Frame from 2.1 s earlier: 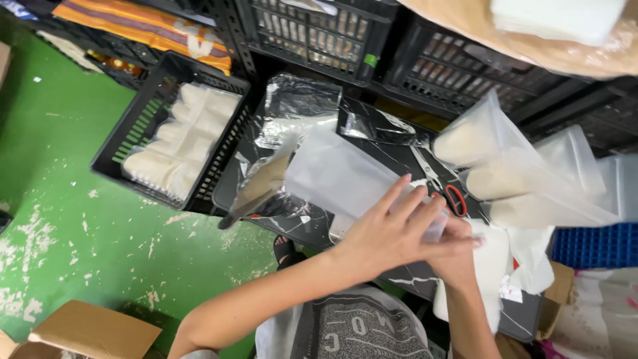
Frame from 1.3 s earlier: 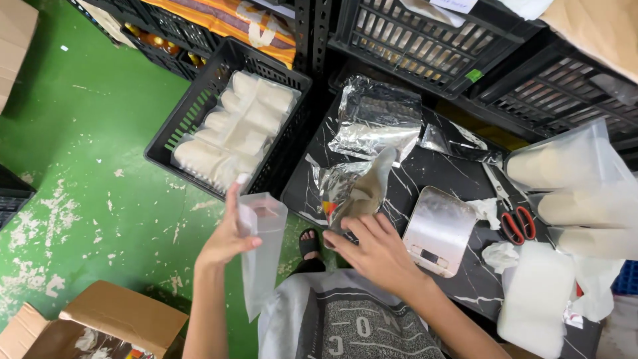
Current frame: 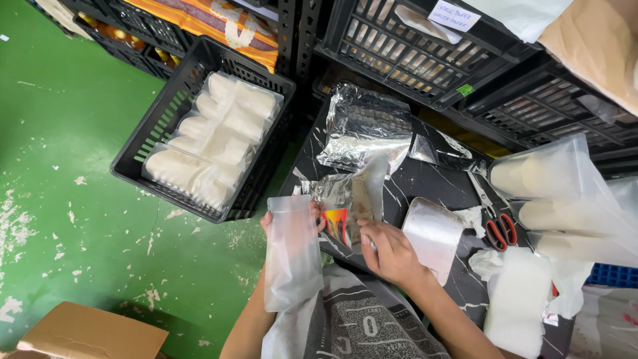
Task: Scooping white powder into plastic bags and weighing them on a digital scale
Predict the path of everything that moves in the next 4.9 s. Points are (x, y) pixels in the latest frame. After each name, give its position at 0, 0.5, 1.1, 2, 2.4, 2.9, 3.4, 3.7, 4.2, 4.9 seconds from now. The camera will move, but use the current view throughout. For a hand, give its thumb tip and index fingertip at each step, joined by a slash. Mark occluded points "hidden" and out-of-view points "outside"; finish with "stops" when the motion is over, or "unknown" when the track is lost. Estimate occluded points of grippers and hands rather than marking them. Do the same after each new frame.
translucent plastic pouch: (292, 251) (293, 255) (277, 266) (290, 255) (295, 223) (313, 211) (321, 209) (324, 208) (333, 208) (332, 207)
long metal spoon: (363, 217) (381, 243) (409, 219) (411, 216) (430, 213) (451, 200) (455, 189) (446, 187) (438, 185) (406, 184)
left hand: (270, 215)/(302, 197) (265, 217)/(307, 199) (242, 233)/(287, 192) (250, 234)/(291, 179) (314, 258)/(297, 170) (325, 248)/(322, 165) (332, 246)/(336, 164) (334, 248)/(347, 167) (345, 252)/(355, 162) (342, 255)/(350, 164)
right hand: (359, 237)/(357, 230) (383, 245)/(381, 241) (459, 214)/(456, 214) (467, 207)/(464, 204) (503, 211)/(502, 207) (527, 195)/(526, 194) (541, 177)/(540, 176) (529, 170)/(524, 168) (519, 168)/(514, 164) (439, 167)/(440, 161)

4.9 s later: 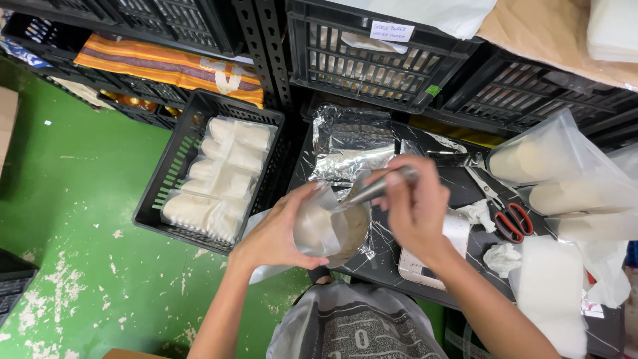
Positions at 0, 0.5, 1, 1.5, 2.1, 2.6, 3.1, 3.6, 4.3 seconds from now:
translucent plastic pouch: (311, 225) (299, 237) (291, 234) (290, 238) (285, 235) stops
foil powder bag with red-yellow label: (354, 224) (354, 224) (354, 224) (354, 224) (354, 224) (342, 212) (345, 203) (350, 204) (349, 210)
long metal spoon: (364, 193) (293, 254) (405, 215) (382, 221) (342, 223) (357, 220) (378, 210) (401, 181) (407, 165)
left hand: (324, 269)/(320, 182) (315, 260)/(278, 209) (321, 259)/(262, 216) (324, 278)/(271, 229) (352, 293)/(353, 287) (368, 257)/(367, 257) (371, 243)/(369, 253) (369, 253)/(372, 247) (342, 315)/(335, 291)
right hand: (392, 172)/(391, 167) (324, 278)/(335, 290) (487, 205)/(484, 200) (411, 219)/(395, 212) (355, 235)/(341, 236) (370, 232)/(363, 232) (396, 205)/(390, 206) (440, 159)/(435, 154) (450, 131)/(449, 130)

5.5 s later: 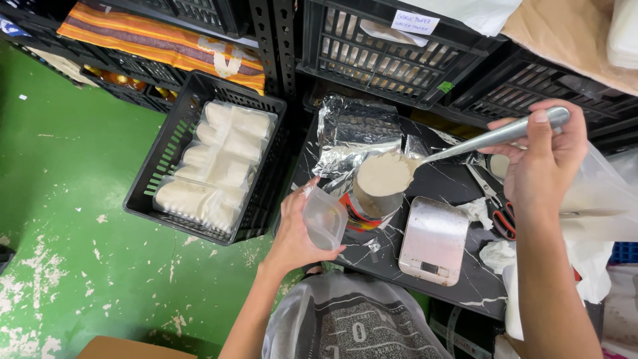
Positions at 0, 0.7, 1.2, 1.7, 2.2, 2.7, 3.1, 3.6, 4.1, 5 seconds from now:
translucent plastic pouch: (323, 218) (331, 225) (330, 220) (307, 223) (310, 223) (303, 225) (303, 225) (303, 225) (303, 225) (327, 223)
foil powder bag with red-yellow label: (369, 204) (369, 204) (369, 204) (369, 204) (369, 204) (369, 204) (357, 202) (363, 202) (367, 219) (367, 219)
long metal spoon: (459, 150) (406, 168) (355, 189) (311, 250) (422, 213) (391, 179) (380, 197) (420, 192) (440, 168) (441, 167)
left hand: (343, 251)/(312, 189) (349, 253)/(319, 188) (349, 252)/(317, 194) (332, 243)/(281, 204) (342, 260)/(288, 201) (329, 281)/(308, 261) (377, 264)/(372, 247) (377, 266)/(373, 249) (380, 316)/(384, 284) (350, 257)/(316, 190)
right hand: (539, 110)/(535, 113) (462, 121)/(459, 122) (371, 164)/(366, 154) (338, 290)/(342, 291) (519, 225)/(517, 221) (408, 176)/(401, 170) (394, 186)/(388, 185) (461, 171)/(453, 169) (504, 140)/(499, 141) (518, 128)/(517, 128)

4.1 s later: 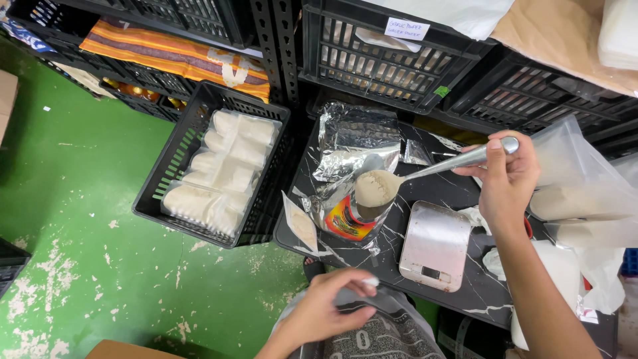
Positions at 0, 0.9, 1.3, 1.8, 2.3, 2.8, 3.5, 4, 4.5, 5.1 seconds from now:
translucent plastic pouch: (300, 224) (323, 223) (331, 226) (311, 221) (310, 230) (301, 230) stops
long metal spoon: (434, 169) (432, 166) (401, 174) (302, 233) (401, 195) (400, 178) (394, 198) (425, 176) (403, 202) (408, 206)
left hand: (373, 315)/(377, 282) (346, 257)/(311, 190) (350, 258)/(320, 190) (335, 252)/(289, 195) (341, 260)/(280, 216) (326, 272)/(295, 260) (376, 271)/(373, 254) (381, 271)/(379, 257) (378, 254)/(376, 244) (384, 255)/(377, 240)
right hand: (495, 139)/(490, 141) (505, 125)/(504, 126) (450, 135)/(448, 134) (335, 252)/(315, 262) (472, 187)/(469, 182) (431, 169)/(421, 169) (409, 189)/(401, 187) (476, 151)/(471, 151) (427, 189)/(420, 186) (427, 195)/(420, 192)

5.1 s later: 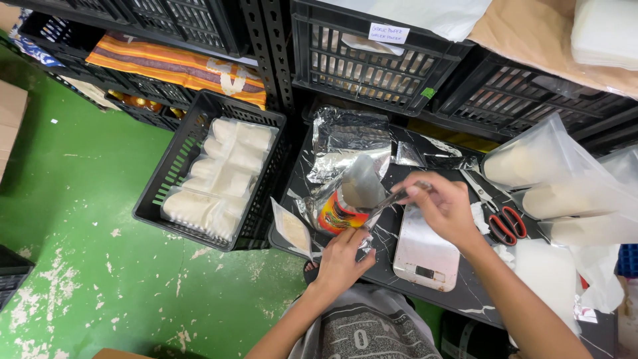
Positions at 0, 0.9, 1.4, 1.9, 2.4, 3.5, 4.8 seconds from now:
foil powder bag with red-yellow label: (347, 202) (334, 205) (334, 205) (334, 205) (334, 205) (334, 205) (343, 211)
long metal spoon: (391, 199) (410, 160) (410, 155) (428, 137) (382, 152) (287, 233) (348, 187)
left hand: (374, 252)/(368, 237) (351, 319)/(354, 275) (328, 270)/(263, 198) (327, 253)/(273, 203) (330, 254)/(279, 204) (324, 252)/(268, 209) (317, 247)/(262, 209)
right hand: (409, 188)/(403, 185) (456, 123)/(452, 123) (450, 114)/(448, 116) (484, 89)/(482, 90) (430, 96)/(427, 97) (298, 253)/(283, 264) (345, 167)/(339, 161)

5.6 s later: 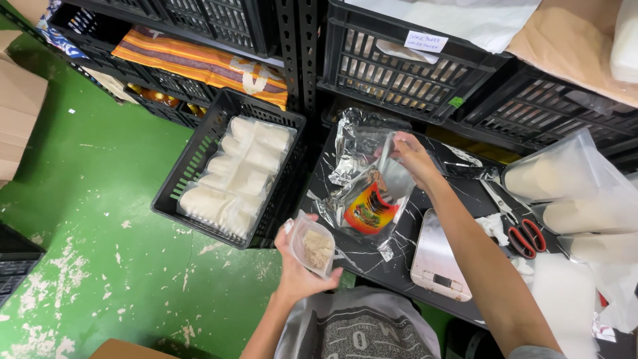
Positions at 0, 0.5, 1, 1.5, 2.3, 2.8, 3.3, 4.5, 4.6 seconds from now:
translucent plastic pouch: (312, 246) (424, 267) (483, 242) stops
foil powder bag with red-yellow label: (375, 199) (378, 199) (378, 199) (378, 199) (378, 199) (371, 194) (367, 209) (355, 230) (353, 229)
long metal spoon: (385, 155) (390, 157) (390, 157) (390, 157) (390, 157) (386, 152) (380, 175) (359, 238) (358, 239)
left hand: (341, 268)/(293, 225) (456, 303)/(429, 232) (520, 290)/(505, 216) (472, 260)/(453, 234) (388, 186)/(367, 170) (359, 167)/(358, 144) (349, 189)/(343, 161) (313, 218)/(302, 201) (303, 212)/(296, 199)
right hand: (395, 138)/(392, 136) (462, 169)/(452, 170) (530, 234)/(520, 230) (539, 224)/(527, 234) outside/(628, 203) (394, 132)/(400, 123) (382, 151)/(386, 148) (372, 263)/(367, 259) (370, 262)/(366, 254)

